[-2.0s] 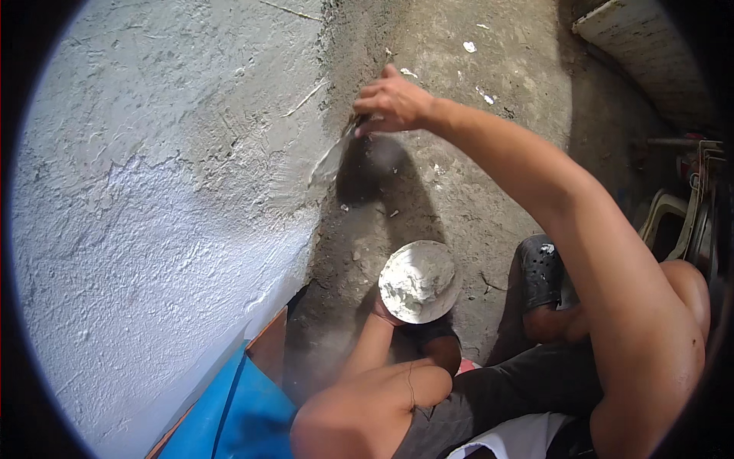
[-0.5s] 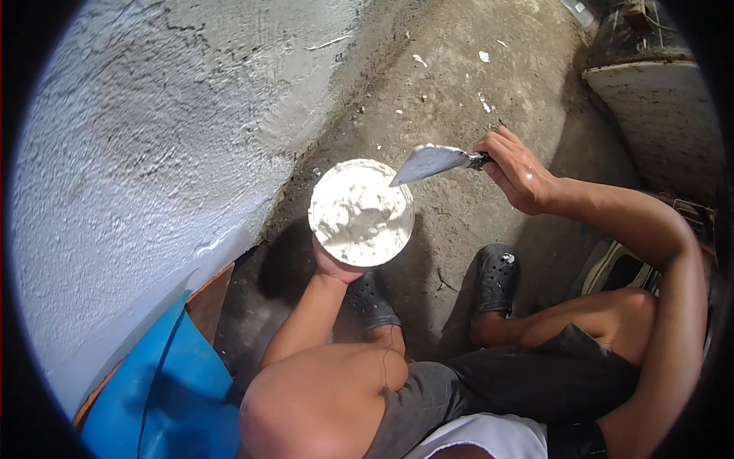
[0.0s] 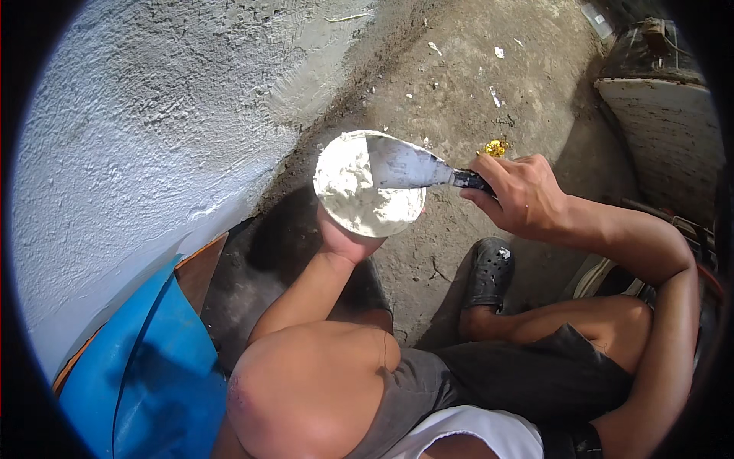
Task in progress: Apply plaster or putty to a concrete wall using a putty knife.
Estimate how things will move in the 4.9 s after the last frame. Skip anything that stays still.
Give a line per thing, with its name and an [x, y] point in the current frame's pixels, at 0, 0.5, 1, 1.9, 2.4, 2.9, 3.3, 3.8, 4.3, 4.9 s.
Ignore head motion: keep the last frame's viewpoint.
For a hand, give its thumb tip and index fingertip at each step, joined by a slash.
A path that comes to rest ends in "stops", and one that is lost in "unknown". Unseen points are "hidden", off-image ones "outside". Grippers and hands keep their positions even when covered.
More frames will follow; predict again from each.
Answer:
metal putty knife with black handle: [427, 170] [422, 171] [422, 174] [414, 182] [412, 188] [421, 193] [409, 199] [423, 184] [396, 139] [372, 72]
round tub of white putty: [368, 186] [370, 186] [373, 188] [372, 191] [369, 176] [368, 177] [371, 179] [361, 180] [357, 212] [366, 261]
left hand: [336, 172]/[380, 150] [337, 174]/[375, 152] [340, 176]/[378, 154] [338, 180]/[380, 157] [335, 169]/[376, 146] [333, 172]/[374, 151] [336, 172]/[378, 155] [330, 172]/[369, 150] [325, 201]/[365, 186] [344, 234]/[371, 233]
right hand: [470, 196]/[484, 175] [464, 197]/[478, 177] [460, 201]/[474, 182] [446, 209]/[461, 192] [449, 220]/[460, 201] [460, 220]/[466, 203] [449, 226]/[455, 210] [457, 222]/[459, 208] [435, 141]/[440, 124] [409, 65]/[416, 57]

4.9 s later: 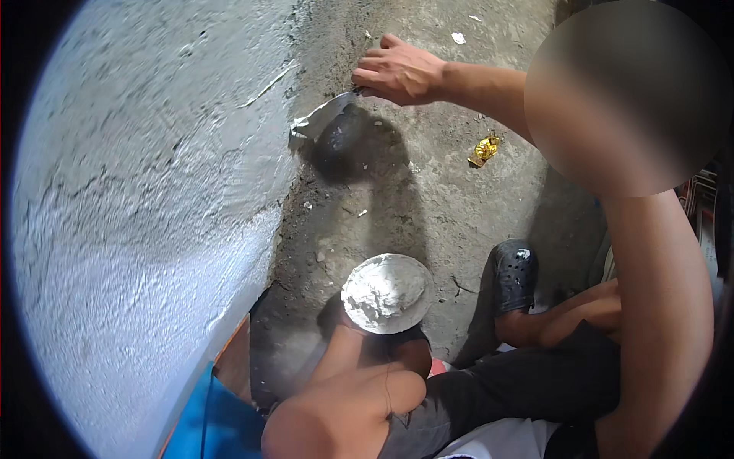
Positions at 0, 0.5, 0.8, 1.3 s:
metal putty knife with black handle: [329, 111] [353, 71] [315, 105] [342, 98]
right hand: [365, 89]/[370, 77] [378, 54]/[386, 42] [343, 71]/[361, 63] [368, 77]/[379, 67]

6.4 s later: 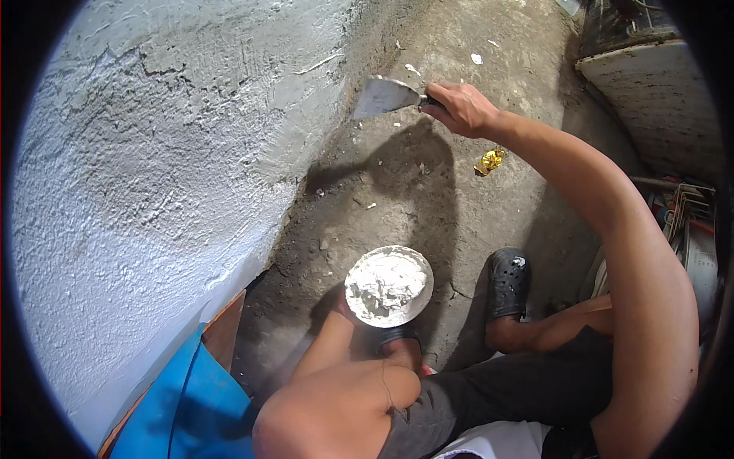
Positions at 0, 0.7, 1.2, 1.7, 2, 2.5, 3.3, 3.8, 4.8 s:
metal putty knife with black handle: [397, 96] [380, 148] [351, 119] [357, 89] [354, 121] [366, 93] [453, 82] [427, 179] [449, 197]
round tub of white putty: hidden hidden [389, 288] [389, 287] [388, 285] [389, 285] [382, 271] [372, 227] [361, 222]
right hand: [427, 108]/[435, 99] [408, 126]/[404, 113] [381, 88]/[377, 78] [385, 54]/[391, 50] [388, 77]/[391, 78] [404, 67]/[413, 68] [491, 74]/[494, 61] [485, 194]/[481, 167] [497, 221]/[496, 209]

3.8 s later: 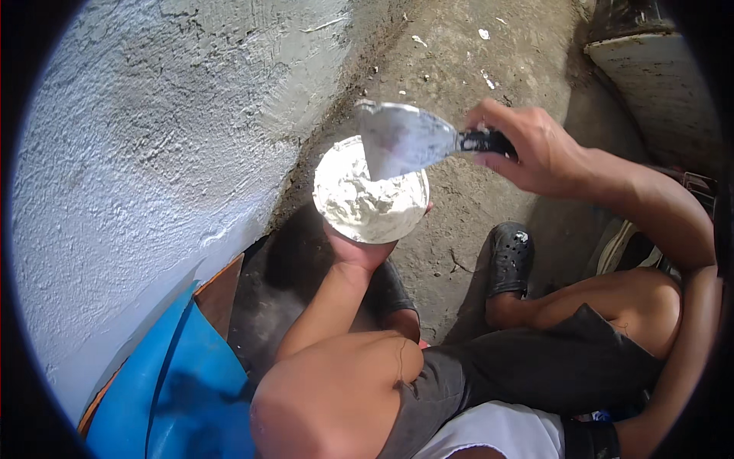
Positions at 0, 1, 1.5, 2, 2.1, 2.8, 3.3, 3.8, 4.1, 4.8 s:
metal putty knife with black handle: [427, 140] [449, 159] [424, 196] [438, 194] [439, 193] [433, 199] [415, 192] [387, 184] [383, 194] [412, 187]
left hand: [331, 182]/[378, 152] [320, 185]/[358, 149] [326, 187]/[368, 155] [324, 188]/[364, 156] unknown
right hand: [486, 157]/[482, 130] [498, 185]/[498, 173] [477, 205]/[484, 189] [488, 201]/[497, 188] [486, 203]/[496, 191] [478, 208]/[488, 199] [472, 205]/[481, 191] [455, 189]/[468, 173] [447, 201]/[454, 185] [455, 203]/[461, 200]

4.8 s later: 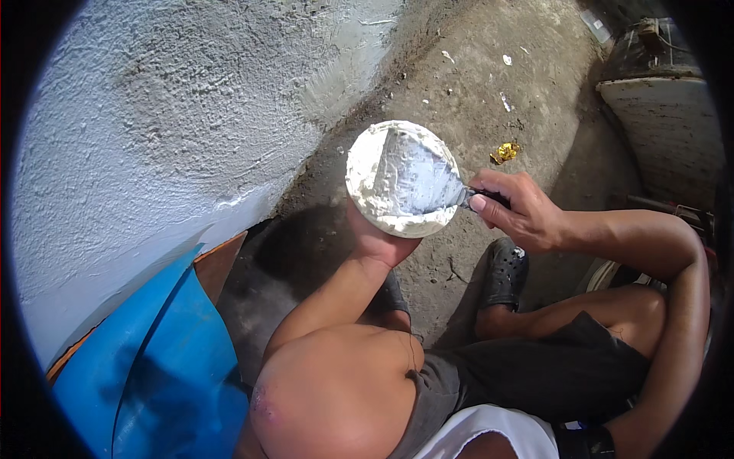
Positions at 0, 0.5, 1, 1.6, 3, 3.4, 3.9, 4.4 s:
metal putty knife with black handle: [434, 184] [456, 142] [439, 74] [396, 57] [427, 80] [411, 55] [439, 13] [414, 28]
round tub of white putty: [401, 179] [386, 210] [380, 247] [386, 259] [391, 252] stops
left hand: [354, 173]/[401, 146] [352, 203]/[393, 189] [350, 230]/[382, 221] [359, 234]/[389, 235] [358, 236]/[394, 230] [360, 233]/[397, 233] [372, 234]/[402, 238] [367, 231]/[398, 235]
right hand: [473, 203]/[476, 203] [492, 176]/[490, 167] [478, 75]/[478, 72] [437, 49]/[437, 43] [466, 59]/[461, 51] [449, 49]/[452, 36] [466, 24]/[470, 17] [458, 15]/[468, 12]

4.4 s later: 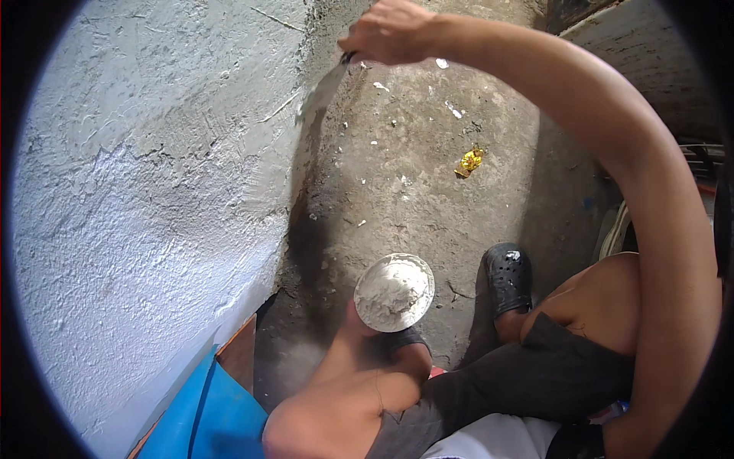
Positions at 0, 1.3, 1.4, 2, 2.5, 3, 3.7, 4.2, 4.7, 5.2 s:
metal putty knife with black handle: [329, 83] [318, 104] [324, 99] [320, 101] [339, 115] [383, 60] [358, 66] [352, 64] [394, 128] [339, 81]
right hand: [364, 50]/[376, 40] [352, 93]/[361, 88] [353, 83]/[363, 78] [355, 94]/[364, 94] [367, 91]/[370, 77] [410, 49]/[414, 35] [399, 63]/[406, 58] [387, 52]/[394, 46] [429, 98]/[411, 86] [371, 59]/[365, 46]

